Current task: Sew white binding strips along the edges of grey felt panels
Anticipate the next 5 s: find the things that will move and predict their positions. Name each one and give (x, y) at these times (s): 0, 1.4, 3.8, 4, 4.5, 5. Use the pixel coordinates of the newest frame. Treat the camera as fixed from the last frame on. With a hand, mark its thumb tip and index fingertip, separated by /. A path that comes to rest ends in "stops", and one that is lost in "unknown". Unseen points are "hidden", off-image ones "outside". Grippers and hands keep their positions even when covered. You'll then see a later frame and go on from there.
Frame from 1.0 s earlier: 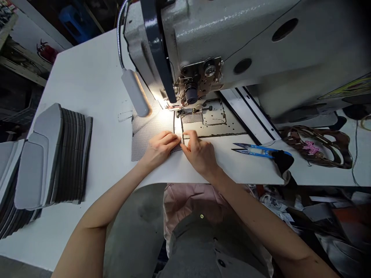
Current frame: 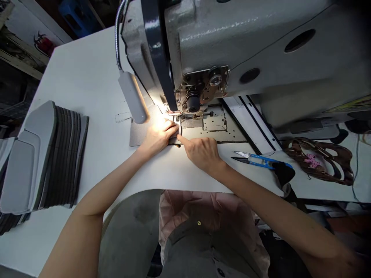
grey felt panel: (145, 127) (143, 120) hidden hidden hidden hidden
grey felt panel with black backing: (27, 158) (27, 158) hidden hidden hidden (136, 184)
orange fabric piece: hidden hidden hidden outside (324, 185) (161, 219)
left hand: (173, 130)/(180, 129) (170, 121)/(173, 126) (246, 193)/(244, 190) unknown

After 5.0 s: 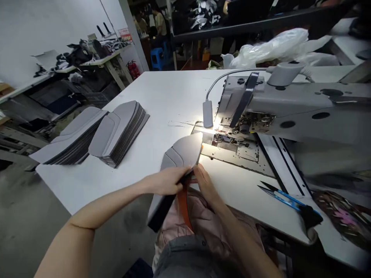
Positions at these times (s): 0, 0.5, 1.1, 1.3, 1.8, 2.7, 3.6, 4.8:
grey felt panel with black backing: (177, 166) (187, 186) (187, 182) (187, 180) (189, 178) (189, 181) (192, 181) (189, 176)
orange fabric piece: (184, 202) (207, 144) (207, 165) (207, 174) (208, 195) (205, 197) (205, 204) hidden
white binding strip: hidden hidden hidden hidden hidden hidden (281, 155) (207, 192)
right hand: (192, 166)/(186, 163) (202, 178)/(208, 151) (203, 172)/(204, 157) (202, 173)/(203, 158) (209, 167)/(208, 154) (209, 164)/(210, 154) (298, 173)/(295, 173) (217, 155)/(210, 154)

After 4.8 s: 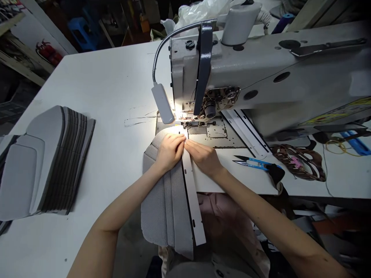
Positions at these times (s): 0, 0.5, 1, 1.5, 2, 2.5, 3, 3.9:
grey felt panel with black backing: (167, 195) (167, 191) (168, 185) (168, 177) (168, 174) (168, 176) (169, 181) (170, 184)
white binding strip: (192, 193) (190, 187) (187, 179) (187, 170) (188, 170) (188, 170) (188, 173) hidden
left hand: (183, 142)/(187, 140) (184, 145)/(188, 144) (185, 141)/(188, 140) (185, 146)/(190, 142) (185, 166)/(194, 155) (185, 167)/(193, 155) (184, 148)/(189, 145) (177, 141)/(184, 136)
right hand: (190, 147)/(182, 148) (192, 162)/(191, 165) (192, 204)/(191, 211) (192, 204)/(191, 186) (194, 205)/(190, 180) (194, 205)/(191, 180) (198, 189)/(187, 174) unknown

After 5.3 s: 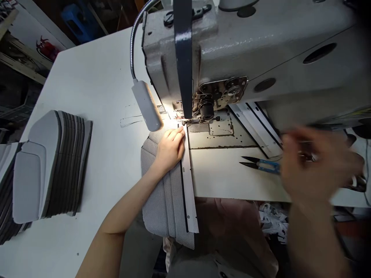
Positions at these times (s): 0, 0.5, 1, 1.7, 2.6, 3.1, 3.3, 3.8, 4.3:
grey felt panel with black backing: (165, 185) (166, 187) (165, 188) (165, 188) (166, 181) (166, 180) (164, 176) (162, 164) (161, 151)
white binding strip: (188, 179) (190, 179) (189, 179) (188, 182) (188, 176) (189, 175) (187, 170) (185, 161) (183, 152)
left hand: (182, 140)/(187, 134) (182, 140)/(187, 137) (182, 141)/(187, 138) (179, 143)/(187, 135) (185, 168)/(193, 156) (185, 167)/(193, 154) (185, 162)/(193, 150) (184, 150)/(190, 139) (182, 146)/(190, 139)

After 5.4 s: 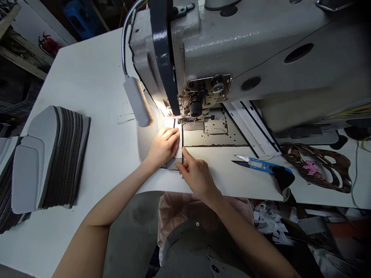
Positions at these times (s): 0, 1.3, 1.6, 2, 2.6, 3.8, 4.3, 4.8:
grey felt panel with black backing: (155, 135) (155, 134) (157, 129) (158, 123) (161, 117) (147, 110) (133, 119) (15, 200)
orange fabric piece: hidden hidden hidden hidden hidden hidden (167, 142) (14, 178)
white binding strip: (179, 135) (179, 132) (178, 130) (178, 127) (178, 125) hidden hidden hidden
long grey felt panel: (7, 153) (7, 153) (7, 153) (7, 153) (7, 153) (7, 153) (7, 153) outside
left hand: (177, 139)/(183, 134) (171, 152)/(182, 151) (171, 146)/(182, 144) (172, 137)/(181, 136) (168, 130)/(177, 131) (166, 124)/(171, 119) (147, 144)/(154, 139) outside
right hand: (179, 164)/(179, 150) (186, 162)/(182, 164) (186, 155)/(184, 158) (187, 147)/(180, 146) (189, 138)/(179, 130) (185, 140)/(178, 134) (180, 156)/(174, 143) unknown

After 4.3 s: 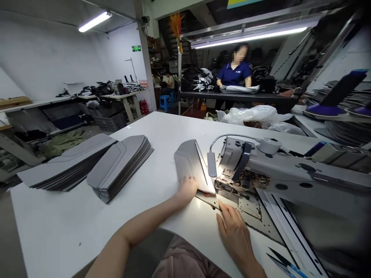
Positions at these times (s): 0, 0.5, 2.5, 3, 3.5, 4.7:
grey felt panel with black backing: (191, 165) (162, 175) (192, 177) (186, 179) hidden (182, 184)
orange fabric piece: (208, 195) (188, 169) hidden hidden hidden hidden
long grey felt panel: (70, 157) (74, 158) (154, 255) (153, 253) (152, 249) (159, 246)
left hand: (192, 187)/(196, 187) (95, 154)/(102, 154) unknown
right hand: (218, 213)/(216, 198) (178, 179)/(191, 152) (220, 210)/(217, 218) (220, 211)/(215, 218) (218, 211)/(213, 217) (227, 210)/(223, 208)

